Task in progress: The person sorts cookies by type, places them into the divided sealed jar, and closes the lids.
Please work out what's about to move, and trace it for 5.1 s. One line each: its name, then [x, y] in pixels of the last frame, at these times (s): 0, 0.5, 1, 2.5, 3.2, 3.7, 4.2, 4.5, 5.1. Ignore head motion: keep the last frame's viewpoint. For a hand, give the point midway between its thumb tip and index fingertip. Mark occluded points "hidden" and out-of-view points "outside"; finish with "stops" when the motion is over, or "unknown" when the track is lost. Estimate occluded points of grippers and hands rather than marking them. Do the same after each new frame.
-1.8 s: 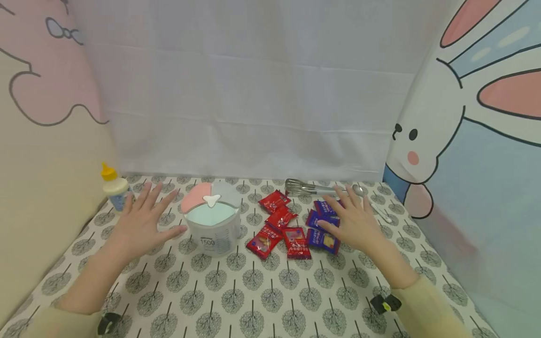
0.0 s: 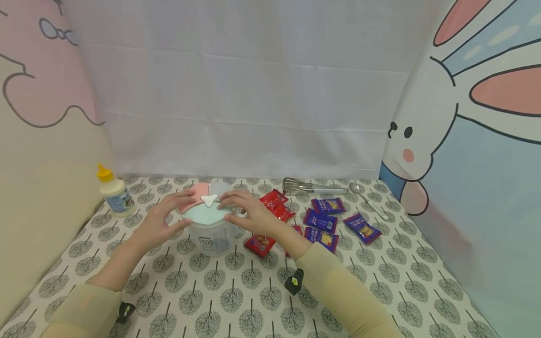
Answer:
red cookie packet: [260, 243] [260, 243] [260, 243] [262, 241] [254, 201] [225, 196] [219, 198] [219, 199] [214, 208]
right hand: [220, 213] [219, 207] [219, 194] [267, 238] [264, 204] [233, 196] [229, 193] [226, 193] [218, 206]

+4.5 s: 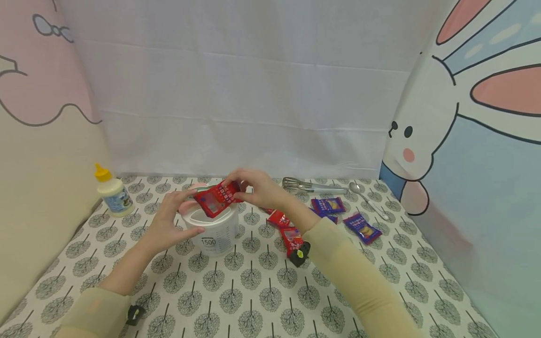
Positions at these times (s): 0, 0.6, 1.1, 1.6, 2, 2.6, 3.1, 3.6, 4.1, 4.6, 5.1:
red cookie packet: [218, 197] [213, 207] [214, 205] [211, 216] [215, 238] stops
red cookie packet: [292, 241] [292, 241] [292, 241] [292, 241] [292, 241] [292, 241] [295, 243] [290, 237] [274, 213] [236, 185] [208, 196]
right hand: [226, 191] [217, 204] [219, 200] [211, 216] [237, 207] [294, 232] [292, 241] [289, 231] [275, 205] [242, 183] [216, 198]

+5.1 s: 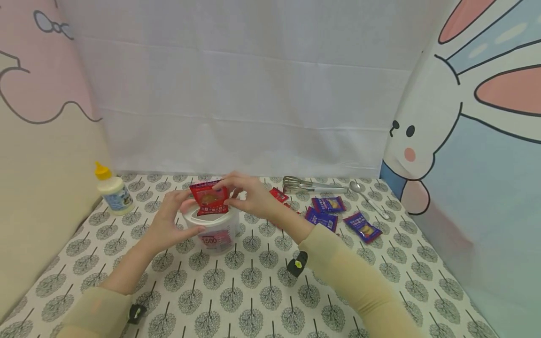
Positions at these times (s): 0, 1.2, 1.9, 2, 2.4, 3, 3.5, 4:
red cookie packet: [282, 217] [282, 217] [282, 217] [282, 217] [283, 215] [283, 214] [286, 194] [265, 173]
right hand: [217, 198] [279, 206] [291, 215] [289, 215] [286, 215] [288, 212] [285, 194] [269, 175]

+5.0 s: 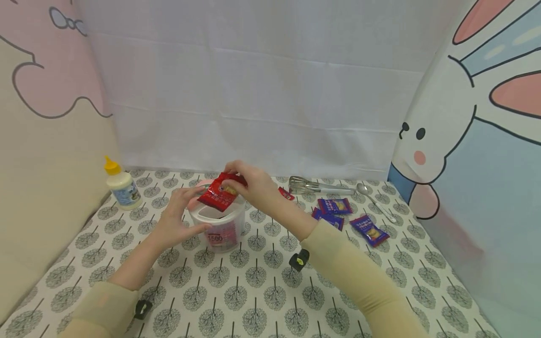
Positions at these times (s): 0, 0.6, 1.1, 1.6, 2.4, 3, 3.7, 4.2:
red cookie packet: [221, 192] [221, 210] [219, 220] hidden hidden hidden hidden hidden
red cookie packet: [285, 194] [285, 194] [285, 194] [285, 194] [285, 194] [280, 202] [282, 210] [284, 201]
right hand: [222, 179] [224, 203] [226, 216] [241, 197] [274, 188] [274, 202] [277, 207] [281, 197]

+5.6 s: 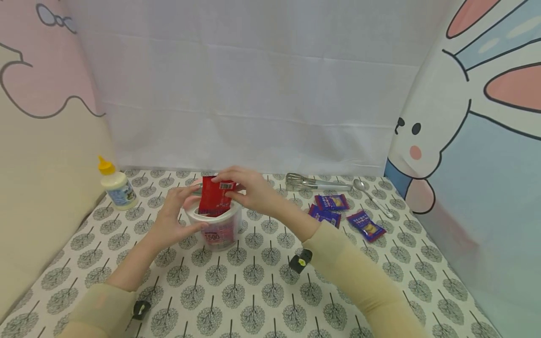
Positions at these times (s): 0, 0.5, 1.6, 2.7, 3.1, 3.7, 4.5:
clear divided jar with pink, green and grey flip lids: [215, 216] [215, 216] [216, 216] [215, 216] [215, 217] [214, 216] [231, 215]
red cookie packet: [216, 195] [216, 208] hidden hidden hidden hidden hidden
left hand: [201, 206] [201, 207] [199, 207] [203, 206] [203, 208] [198, 201] [219, 205]
right hand: [218, 189] [214, 210] [225, 193] [223, 204] [222, 207] [223, 205] [246, 203]

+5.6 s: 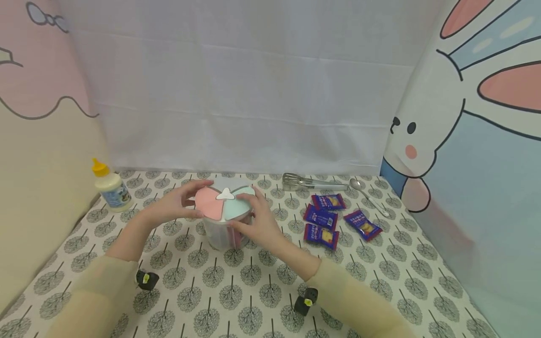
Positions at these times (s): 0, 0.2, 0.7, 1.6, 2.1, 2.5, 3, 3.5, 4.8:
left hand: [207, 198] [207, 201] [216, 204] [208, 200] [218, 206] [223, 209] [224, 211] [222, 204] [223, 205]
right hand: [231, 210] [232, 209] [246, 201] [238, 210] [249, 202] [248, 204] [246, 207] [246, 198] [255, 197]

